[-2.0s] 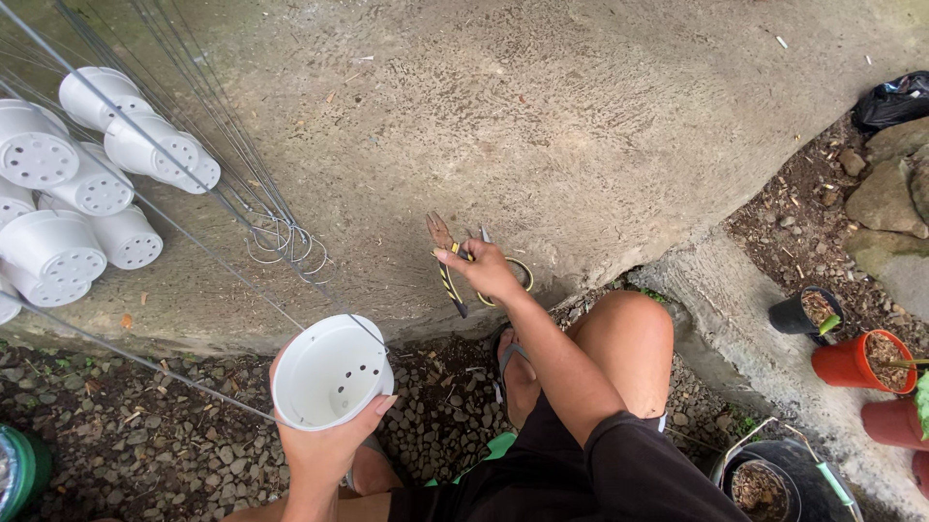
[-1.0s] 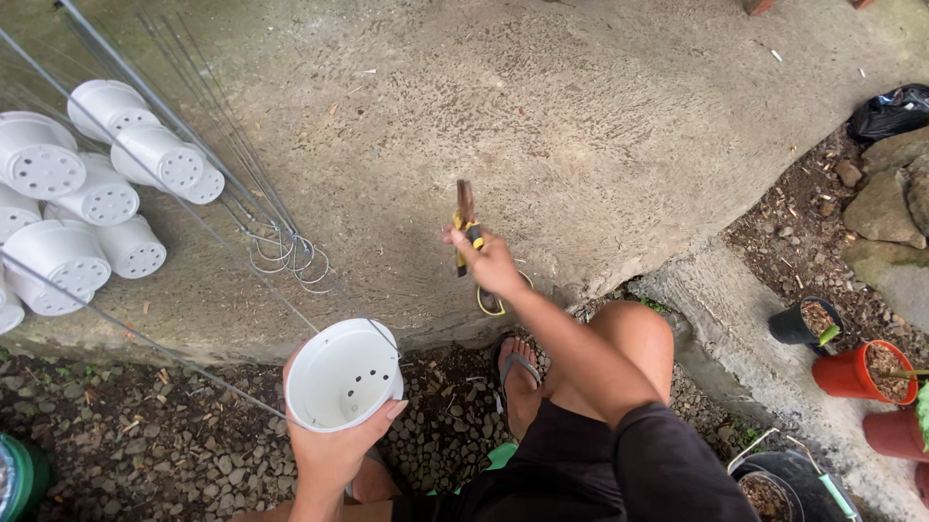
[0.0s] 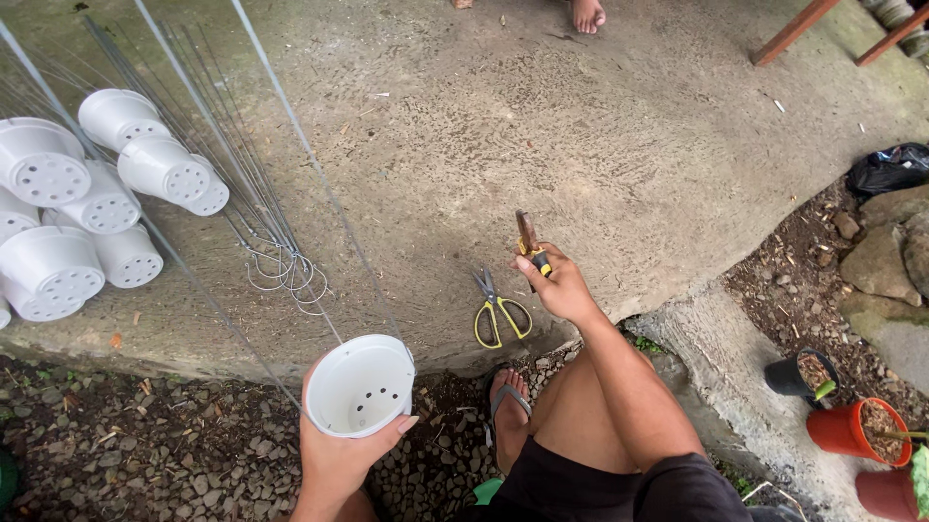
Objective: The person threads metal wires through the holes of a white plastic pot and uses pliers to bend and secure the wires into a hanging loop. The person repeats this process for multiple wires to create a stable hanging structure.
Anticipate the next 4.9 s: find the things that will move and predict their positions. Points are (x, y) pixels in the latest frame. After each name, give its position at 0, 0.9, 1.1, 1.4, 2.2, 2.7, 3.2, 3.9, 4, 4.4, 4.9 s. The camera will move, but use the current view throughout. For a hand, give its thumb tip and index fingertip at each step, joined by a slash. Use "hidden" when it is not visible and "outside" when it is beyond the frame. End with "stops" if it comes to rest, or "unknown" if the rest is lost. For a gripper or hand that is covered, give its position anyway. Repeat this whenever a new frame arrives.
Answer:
white plastic pot with hanging wires: (359, 386) (363, 383) (364, 384) (378, 393) (400, 413) (401, 412) (398, 413) stops
rusty pliers with yellow-black handles: (533, 251) (533, 245) (534, 245) (523, 262) (439, 317) (439, 327) (437, 331) (435, 333) stops
left hand: (407, 420)/(351, 352) (411, 417)/(354, 348) (414, 417)/(357, 345) (421, 434)/(362, 355) (441, 469)/(384, 365) (442, 464)/(389, 367) (442, 463)/(389, 368) (441, 459)/(381, 370) (439, 459)/(381, 373) stops
right hand: (517, 261)/(513, 263) (516, 255)/(514, 258) (518, 256)/(517, 259) (506, 278)/(507, 265) (465, 324)/(456, 291) (480, 341)/(442, 302) (475, 348)/(441, 303) (471, 357)/(445, 316) stops

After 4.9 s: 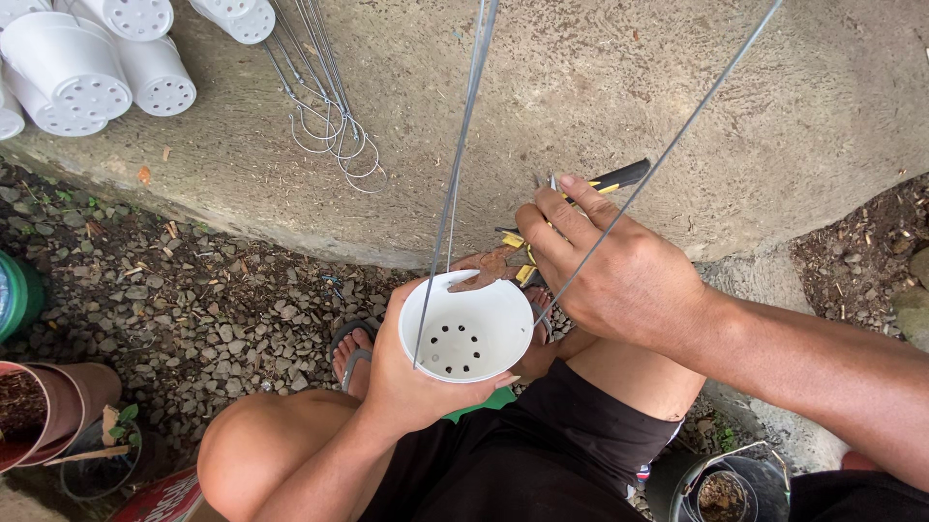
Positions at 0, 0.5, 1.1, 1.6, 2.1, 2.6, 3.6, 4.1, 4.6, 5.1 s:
rusty pliers with yellow-black handles: (525, 251) (524, 252) (527, 251) (531, 251) (549, 254) (545, 253) (541, 262) (536, 263) (530, 263) (528, 262)
left hand: (508, 383)/(451, 278) (503, 384)/(450, 279) (499, 387)/(457, 278) (500, 387)/(460, 279) (504, 391)/(474, 283) (504, 391)/(473, 282) (503, 390)/(470, 285) (499, 392)/(462, 290) (496, 393)/(450, 291) (498, 392)/(453, 291)
right hand: (562, 275)/(551, 232) (560, 276)/(552, 233) (560, 277)/(544, 221) (572, 276)/(560, 228) (586, 271)/(561, 256) (587, 275)/(562, 224) (578, 288)/(559, 232) (573, 285)/(564, 239) (567, 287)/(557, 241) (571, 290)/(548, 239)

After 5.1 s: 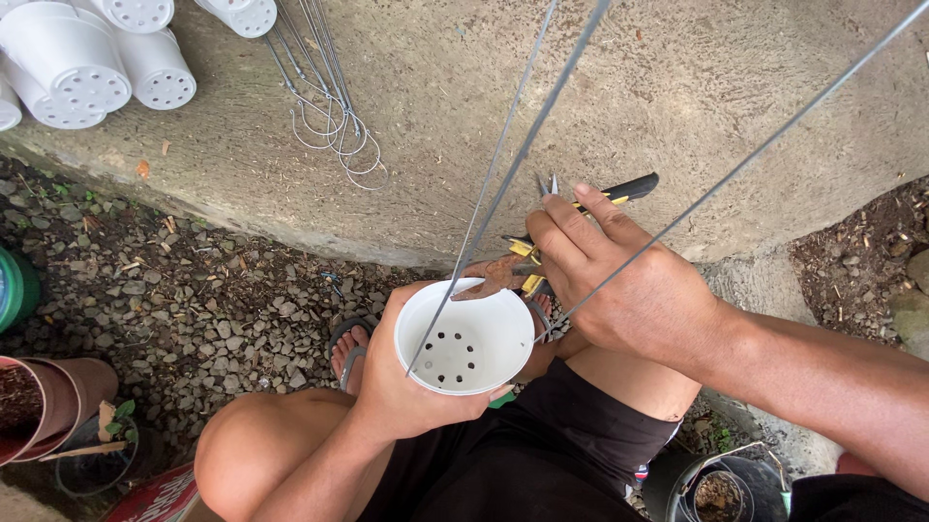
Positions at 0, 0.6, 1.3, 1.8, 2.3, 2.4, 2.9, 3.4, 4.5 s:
right hand: (573, 287)/(550, 235) (562, 288)/(557, 242) (556, 280)/(552, 243) (557, 275)/(555, 246) (569, 283)/(566, 252) (565, 274)/(564, 254) (568, 282)/(549, 230) (565, 279)/(560, 232) (566, 283)/(560, 241)

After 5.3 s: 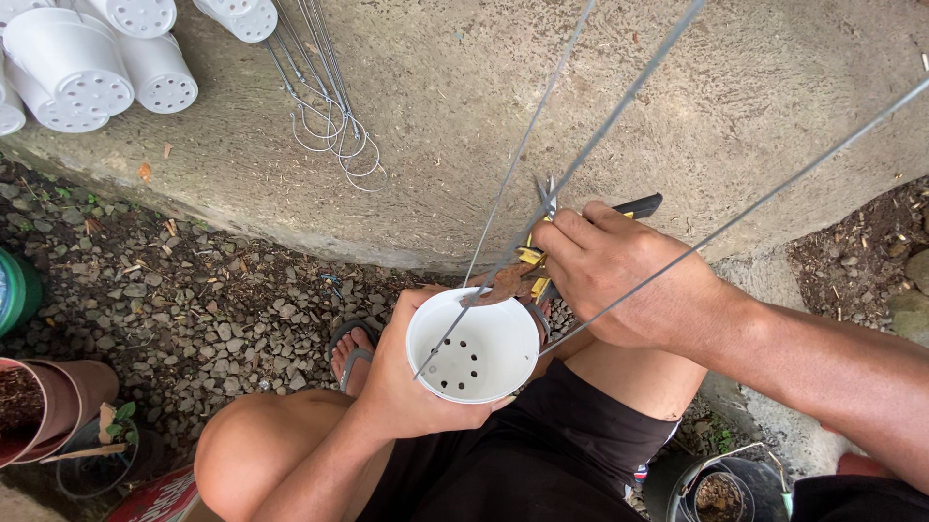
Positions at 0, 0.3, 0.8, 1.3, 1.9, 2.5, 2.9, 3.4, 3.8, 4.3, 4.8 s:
white plastic pot with hanging wires: (472, 345) (475, 348) (481, 350) (485, 355) (489, 358) (490, 358) (489, 361) (488, 362) (488, 364) (481, 353) (459, 354)
rusty pliers with yellow-black handles: (541, 267) (543, 270) (547, 268) (547, 267) (551, 272) (552, 272) (552, 274) (552, 274) (553, 277) (557, 265) (521, 266)
left hand: (503, 401)/(456, 300) (503, 405)/(459, 301) (509, 408)/(466, 306) (513, 413)/(473, 309) (511, 420)/(477, 313) (514, 418)/(476, 312) (513, 418)/(474, 316) (510, 420)/(472, 319) (508, 423)/(474, 320) (506, 412)/(468, 314) (468, 419)/(474, 311)
right hand: (570, 291)/(562, 244) (576, 296)/(571, 251) (586, 285)/(564, 268) (580, 275)/(581, 254) (585, 284)/(572, 243) (583, 286)/(583, 257) (587, 288)/(579, 257) (580, 290)/(588, 269) (582, 292)/(584, 266) (589, 285)/(572, 269) (516, 311)/(480, 298)

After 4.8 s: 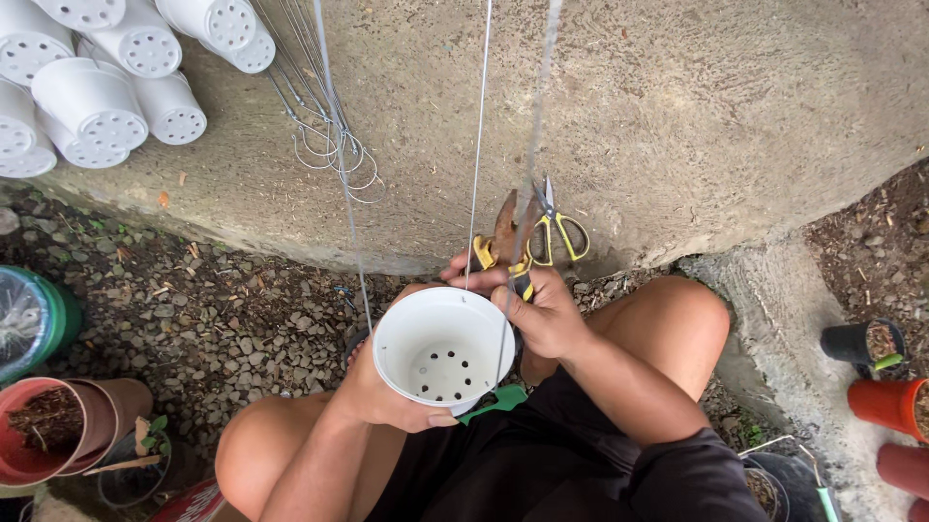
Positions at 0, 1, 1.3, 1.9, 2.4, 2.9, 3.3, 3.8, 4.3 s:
white plastic pot with hanging wires: (443, 347) (422, 292) (410, 305) (422, 320) (433, 332) (444, 332) stops
rusty pliers with yellow-black handles: (504, 254) (530, 281) (526, 298) (544, 317) (546, 245) (507, 241) (507, 245) (502, 253) (503, 252)
left hand: (452, 413)/(457, 303) (471, 366)/(393, 240) (462, 363)/(400, 259) (474, 377)/(410, 273) (470, 391)/(421, 284) (482, 393)/(425, 280) stops
right hand: (499, 299)/(464, 290) (480, 306)/(478, 266) (483, 316)/(469, 280) (500, 330)/(488, 302) (550, 269)/(519, 243) (545, 240)/(531, 207) (543, 240)/(534, 213) (550, 258)/(523, 215) (540, 260)/(522, 220)

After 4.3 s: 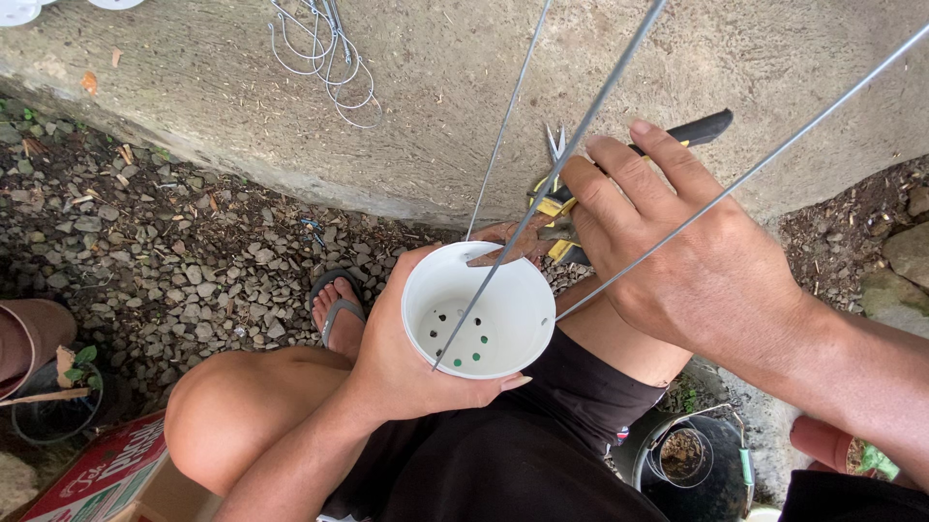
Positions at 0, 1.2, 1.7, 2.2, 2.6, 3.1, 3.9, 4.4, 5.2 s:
right hand: (604, 240)/(591, 191) (609, 249)/(601, 199) (606, 249)/(594, 192) (610, 246)/(588, 190) (607, 241)/(599, 201) (603, 237)/(601, 206) (610, 245)/(593, 198) (599, 237)/(582, 188) (575, 220)/(586, 200)

